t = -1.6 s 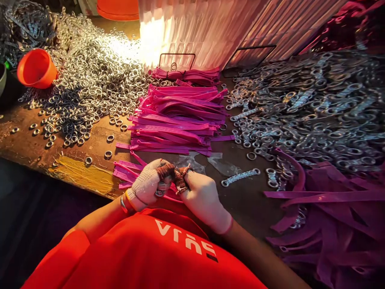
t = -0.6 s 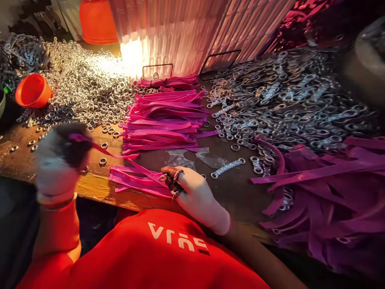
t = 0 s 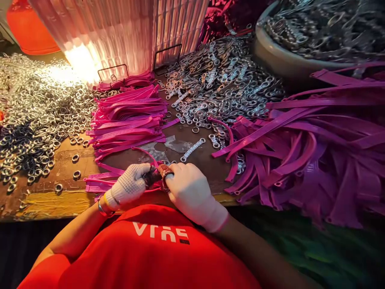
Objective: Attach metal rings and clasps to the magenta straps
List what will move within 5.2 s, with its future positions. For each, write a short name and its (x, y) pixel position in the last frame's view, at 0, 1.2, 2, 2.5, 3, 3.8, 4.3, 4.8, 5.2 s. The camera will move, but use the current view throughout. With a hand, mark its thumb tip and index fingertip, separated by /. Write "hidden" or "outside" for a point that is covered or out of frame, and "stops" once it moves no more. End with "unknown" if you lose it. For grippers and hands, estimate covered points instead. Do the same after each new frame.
magenta strap: hidden hidden hidden hidden hidden hidden (109, 139) (91, 138) (81, 182)
silver metal clasp: hidden hidden hidden (183, 127) (151, 157) (156, 164) (132, 142) (145, 153) (152, 163)
handful of metal rings: hidden hidden (137, 162) (142, 164) (144, 171) hidden hidden hidden hidden
left hand: (157, 175)/(151, 183) (145, 183)/(152, 187) (139, 154)/(143, 152) (144, 156)/(146, 151) (148, 159)/(152, 155) (154, 160)/(149, 171) (91, 140)/(93, 142) (71, 140)/(72, 139) (135, 153)/(139, 149)
right hand: (172, 178)/(170, 184) (166, 187)/(167, 186) (197, 131)/(199, 132) (185, 127)/(185, 124) (156, 163)/(147, 151) (161, 173)/(162, 176) (135, 144)/(133, 141) (145, 155)/(138, 150) (155, 167)/(145, 162)

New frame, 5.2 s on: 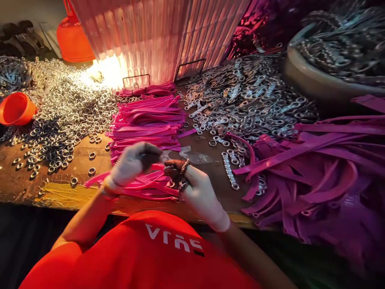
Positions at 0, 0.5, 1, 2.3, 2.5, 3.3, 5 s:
magenta strap: (102, 177) (121, 168) (159, 179) hidden hidden hidden hidden
silver metal clasp: (170, 169) (174, 177) (166, 167) hidden hidden hidden hidden
silver metal clasp: hidden hidden hidden hidden (218, 143) (170, 173) (169, 162)
handful of metal rings: hidden hidden hidden (153, 166) (151, 171) (157, 175) hidden
left hand: (154, 157)/(158, 154) (161, 165)/(163, 162) (166, 164)/(159, 174) (158, 160)/(162, 158) (155, 162)/(162, 159) (162, 167)/(160, 161) (90, 127)/(96, 126)
right hand: (172, 173)/(163, 167) (185, 184)/(173, 173) (177, 177)/(171, 176) (219, 146)/(219, 145) (220, 144)/(221, 143) (164, 175)/(166, 170) (171, 167)/(161, 160)

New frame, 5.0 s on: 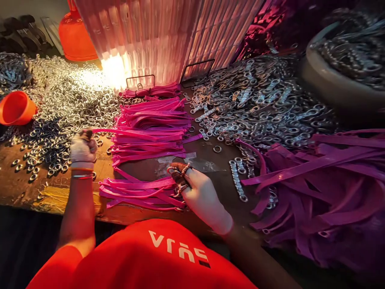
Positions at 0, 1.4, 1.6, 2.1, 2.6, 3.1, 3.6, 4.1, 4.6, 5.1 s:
magenta strap: (114, 132) (152, 153) (150, 154) (138, 153) hidden hidden hidden hidden hidden hidden
magenta strap: hidden hidden hidden hidden hidden hidden hidden hidden (149, 149) (148, 191)
silver metal clasp: (174, 171) (170, 174) (170, 179) hidden hidden hidden hidden hidden hidden hidden
silver metal clasp: hidden hidden hidden hidden (222, 137) (195, 158) (172, 179) (162, 175) (174, 149) (174, 210)
handful of metal rings: hidden hidden hidden hidden (144, 178) (156, 190) (152, 189) (148, 189) hidden hidden
left hand: (91, 129)/(97, 128) (170, 182)/(167, 186) (166, 183)/(161, 188) (143, 181)/(152, 183) (155, 171)/(156, 169) (169, 171)/(173, 176) (167, 180)/(168, 180) (155, 170)/(154, 177) (149, 164)/(153, 169) (128, 157)/(133, 157)
right hand: (177, 177)/(166, 168) (179, 185)/(172, 175) (180, 188)/(175, 181) (177, 192)/(177, 189) (230, 132)/(231, 132) (200, 158)/(192, 151) (181, 187)/(171, 183) (164, 178)/(163, 181) (176, 154)/(173, 155) (178, 209)/(175, 214)

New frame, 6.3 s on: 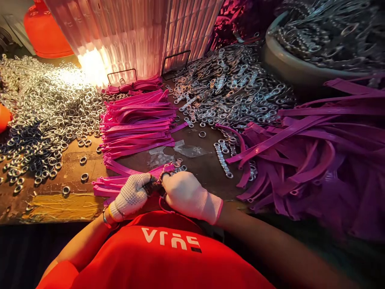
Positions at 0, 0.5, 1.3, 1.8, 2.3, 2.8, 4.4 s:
magenta strap: (161, 202) (143, 183) hidden hidden hidden hidden hidden
magenta strap: hidden hidden hidden hidden hidden (133, 149) (124, 128)
silver metal clasp: (158, 184) (174, 185) hidden hidden hidden hidden hidden
silver metal clasp: hidden hidden (191, 130) (166, 171) (163, 173) (154, 142) (174, 169)
handful of metal rings: hidden hidden (151, 170) (155, 188) hidden hidden hidden
right hand: (167, 187)/(166, 184) (179, 181)/(180, 179) (198, 135)/(190, 130) (171, 179)/(162, 165) (171, 181)/(167, 183) (158, 144)/(154, 142) (186, 176)/(169, 163)

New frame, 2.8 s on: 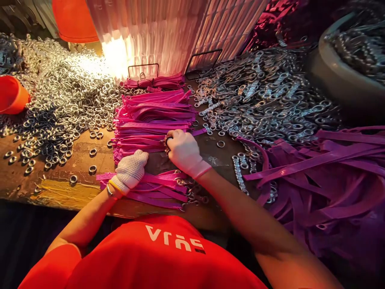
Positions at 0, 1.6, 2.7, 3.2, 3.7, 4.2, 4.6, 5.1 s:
magenta strap: (144, 148) (143, 126) (146, 164) (149, 159) (149, 161) (147, 186) (158, 186) hidden
silver metal clasp: (167, 143) (188, 177) (166, 189) (168, 182) (166, 185) (177, 192) hidden hidden
left hand: (140, 161)/(147, 156) (178, 141)/(177, 149) (164, 191)/(163, 197) (168, 184)/(163, 195) (164, 189)/(164, 195) (128, 181)/(132, 180) (167, 177)/(171, 170) (170, 181)/(169, 185)
right hand: (171, 146)/(168, 144) (201, 187)/(185, 170) (178, 195)/(174, 192) (184, 190)/(173, 180) (177, 195)/(178, 191) (175, 198)/(177, 197) (186, 195)/(190, 196) (184, 187)/(180, 181)

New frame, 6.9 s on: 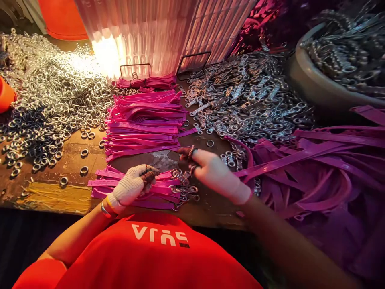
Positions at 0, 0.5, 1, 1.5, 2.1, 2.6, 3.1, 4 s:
magenta strap: hidden hidden hidden (166, 192) (163, 191) (160, 191) (163, 190) (157, 186)
silver metal clasp: (182, 158) (173, 176) (174, 175) hidden hidden hidden hidden hidden
left hand: (156, 172)/(159, 174) (164, 177)/(169, 177) (165, 178)/(164, 182) (162, 178)/(164, 180) (153, 184)/(161, 181) (157, 178)/(162, 178) (161, 179)/(159, 186) (154, 187)/(161, 191)
right hand: (188, 161)/(178, 151) (178, 185)/(174, 168) (186, 176)/(180, 170) (178, 186)/(167, 180) (171, 177)/(164, 174) (167, 180)/(155, 168) (175, 183)/(167, 179) (181, 195)/(180, 194)

